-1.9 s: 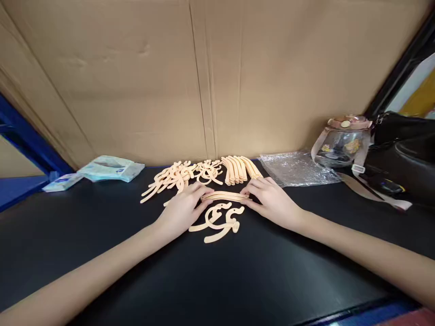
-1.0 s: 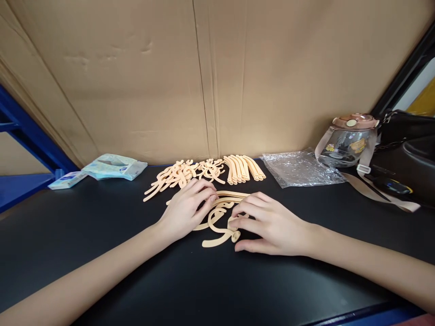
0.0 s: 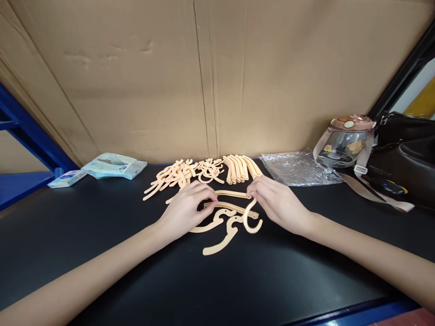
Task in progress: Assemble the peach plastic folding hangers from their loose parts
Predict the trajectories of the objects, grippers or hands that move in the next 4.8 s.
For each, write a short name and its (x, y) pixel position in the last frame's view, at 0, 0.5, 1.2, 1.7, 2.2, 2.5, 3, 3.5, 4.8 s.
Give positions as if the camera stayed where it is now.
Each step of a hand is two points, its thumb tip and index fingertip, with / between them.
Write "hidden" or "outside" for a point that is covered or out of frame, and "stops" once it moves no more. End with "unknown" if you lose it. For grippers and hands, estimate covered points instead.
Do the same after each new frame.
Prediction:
peach plastic hanger hook: (249, 216) (278, 189) (259, 183) (253, 186) (248, 192) (244, 194) (245, 195) (246, 195) (216, 175)
peach grooved hanger arm: (231, 207) (233, 205) (193, 199) (189, 218) (207, 212) (209, 211) (211, 213) (209, 218) (177, 203)
peach grooved hanger arm: (230, 193) (230, 193) (230, 193) (230, 193) (230, 193) (230, 193) (230, 193) (230, 193) (235, 203)
left hand: (217, 202)/(216, 205) (217, 199)/(218, 201) (192, 164)/(197, 163) (228, 214)/(215, 231) (233, 220)/(222, 227) (236, 223)/(226, 226) (232, 224)/(233, 223) (234, 225)/(235, 216) (210, 197)/(210, 191)
right hand: (253, 193)/(248, 201) (256, 178)/(253, 187) (256, 181)/(255, 181) (246, 193)/(244, 200) (242, 204)/(246, 200) (241, 207)/(243, 201) (239, 210)/(243, 204) (237, 210)/(247, 205) (255, 191)/(241, 192)

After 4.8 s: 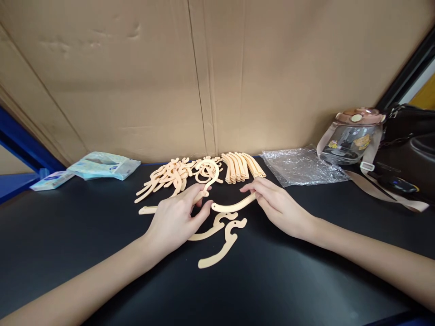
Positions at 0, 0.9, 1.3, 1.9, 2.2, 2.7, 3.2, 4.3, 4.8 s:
peach plastic hanger hook: (214, 175) (221, 180) (225, 184) (227, 184) (218, 167) (237, 177) (245, 180) (242, 199) (241, 204)
peach grooved hanger arm: (170, 207) (180, 213) (181, 214) (176, 213) (187, 207) (195, 214) (228, 205) (236, 213) (242, 219)
peach grooved hanger arm: (235, 206) (234, 205) (234, 210) (235, 208) (240, 196) (249, 179) (247, 172) (235, 194) (233, 195)
peach notched hanger extension: (214, 228) (214, 228) (214, 228) (214, 228) (214, 228) (214, 228) (214, 228) (209, 203) (208, 220)
left hand: (207, 200)/(207, 193) (218, 208)/(208, 210) (218, 213)/(208, 214) (217, 211)/(210, 211) (211, 201)/(213, 189) (221, 219)/(231, 201) (215, 207)/(222, 202) (217, 208)/(216, 202) (226, 226)/(206, 229)
right hand: (257, 193)/(241, 194) (246, 200)/(245, 203) (247, 200)/(247, 206) (246, 199)/(247, 207) (246, 191)/(249, 192) (245, 198)/(240, 183) (259, 190)/(247, 172) (248, 213)/(240, 213) (251, 220)/(242, 220)

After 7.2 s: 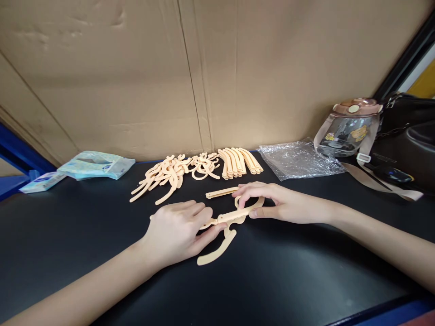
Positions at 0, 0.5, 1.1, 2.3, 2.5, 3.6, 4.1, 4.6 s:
peach plastic hanger hook: (238, 201) (238, 201) (237, 202) (234, 209) (228, 200) (218, 200) (214, 191) (213, 200)
peach grooved hanger arm: (240, 214) (240, 215) (240, 215) (239, 230) (230, 229) (223, 220) (205, 208) (200, 218)
peach notched hanger extension: (206, 225) (206, 220) (208, 224) (216, 217) (210, 228) hidden hidden hidden
peach notched hanger extension: (224, 244) (224, 244) (224, 244) (224, 244) (224, 244) (224, 244) (224, 244) (215, 260)
left hand: (222, 222)/(201, 227) (223, 223)/(201, 228) (221, 223)/(206, 228) (227, 246)/(221, 234) (210, 238)/(228, 226) (215, 220)/(225, 219) (194, 197)/(203, 196) (195, 195)/(201, 190)
right hand: (248, 217)/(242, 214) (248, 219)/(240, 215) (247, 219)/(239, 217) (243, 209)/(229, 202) (243, 204)/(228, 204) (245, 208)/(232, 208) (250, 217)/(229, 224) (246, 241)/(218, 242)

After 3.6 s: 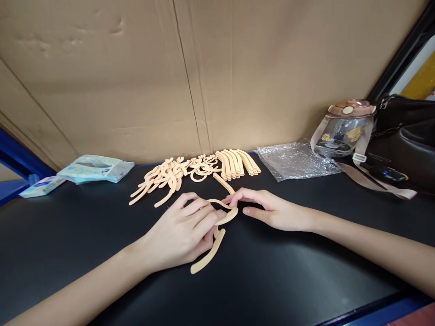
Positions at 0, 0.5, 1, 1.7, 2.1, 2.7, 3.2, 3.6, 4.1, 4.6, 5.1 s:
peach plastic hanger hook: (216, 202) (212, 193) (211, 202) (199, 211) (201, 212) hidden hidden hidden hidden hidden hidden
peach grooved hanger arm: (221, 221) (204, 210) (199, 220) (194, 197) (190, 194) (187, 197) (181, 201) (186, 201) (188, 203) (194, 203) (194, 201)
peach grooved hanger arm: (225, 185) (228, 186) (224, 198) (205, 218) (206, 215) (212, 218) (209, 225) (209, 228) (210, 229) stops
peach notched hanger extension: hidden hidden hidden hidden hidden (197, 196) (192, 195) (199, 196) (202, 197) (208, 202) (210, 199)
peach notched hanger extension: (214, 249) (214, 249) (213, 261) (245, 227) (251, 221) (247, 207) (243, 202) (243, 211) (245, 219) (243, 230) (246, 225)
left hand: (213, 222)/(223, 220) (193, 199)/(201, 198) (194, 197)/(199, 192) (196, 201)/(212, 205) (211, 212)/(213, 210) (216, 225)/(212, 215) (215, 222)/(215, 228) (224, 226)/(213, 232) (222, 229)/(213, 236) (225, 234)/(213, 241) (226, 232)/(220, 228)
right hand: (242, 209)/(230, 209) (248, 218)/(227, 225) (244, 241)/(216, 244) (246, 227)/(239, 224) (256, 212)/(260, 232) (247, 213)/(246, 215) (240, 202)/(245, 213) (238, 218)/(239, 223) (241, 235)/(239, 225) (242, 249)/(242, 231) (235, 235)/(249, 231)

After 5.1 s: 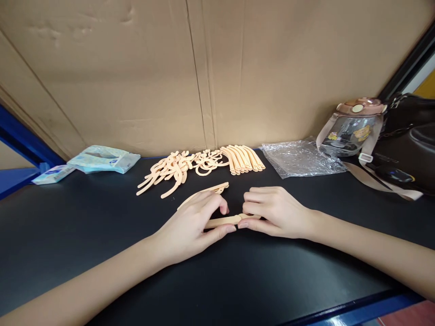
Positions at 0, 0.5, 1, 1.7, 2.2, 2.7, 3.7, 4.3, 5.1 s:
peach plastic hanger hook: hidden (212, 207) (213, 205) (210, 203) (209, 203) (217, 204) (232, 210) (231, 207) (162, 202)
peach grooved hanger arm: (200, 193) (201, 196) (200, 194) hidden hidden (198, 214) (235, 199) (236, 193) (171, 191)
peach grooved hanger arm: (215, 223) (217, 238) (223, 234) (226, 223) (223, 264) (228, 228) (235, 228) (234, 225) (164, 215)
peach notched hanger extension: (216, 191) hidden hidden hidden hidden hidden (223, 206) (222, 202) (152, 199)
peach notched hanger extension: (250, 217) (255, 226) (254, 204) (256, 201) (234, 243) (231, 235) (223, 219) (223, 216) (151, 211)
left hand: (231, 223)/(224, 219) (214, 197)/(220, 195) (208, 190)/(217, 193) (199, 193)/(211, 192) (197, 193)/(210, 193) (203, 190)/(213, 189) (232, 233)/(231, 193) (230, 226)/(234, 198) (157, 216)/(165, 194)
right hand: (240, 226)/(253, 223) (240, 245)/(259, 231) (257, 220)/(258, 229) (244, 210)/(255, 201) (240, 267)/(245, 237) (254, 222)/(227, 220) (242, 207)/(241, 207) (241, 220)/(233, 213) (247, 214)/(239, 213)

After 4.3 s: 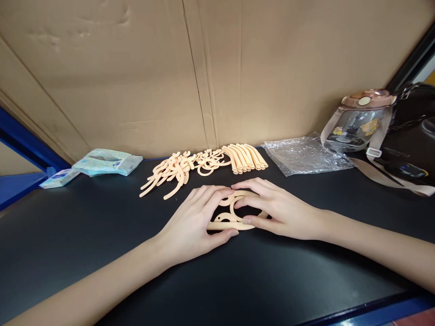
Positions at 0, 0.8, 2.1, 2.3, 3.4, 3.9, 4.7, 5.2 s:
peach plastic hanger hook: (234, 207) (165, 203) stops
peach grooved hanger arm: (239, 193) (173, 191) stops
peach grooved hanger arm: (237, 225) (167, 216) stops
peach notched hanger extension: (225, 202) (154, 201) stops
peach notched hanger extension: (226, 216) (154, 212) (150, 213) stops
peach notched hanger extension: hidden (179, 179) (179, 179) (179, 179) (179, 179) (178, 181) (171, 178) (225, 196)
left hand: (233, 226)/(237, 197) (160, 217)/(168, 195) (234, 232)/(237, 201) unknown
right hand: (245, 220)/(236, 213) (251, 214)/(242, 212) (247, 221)/(235, 194) stops

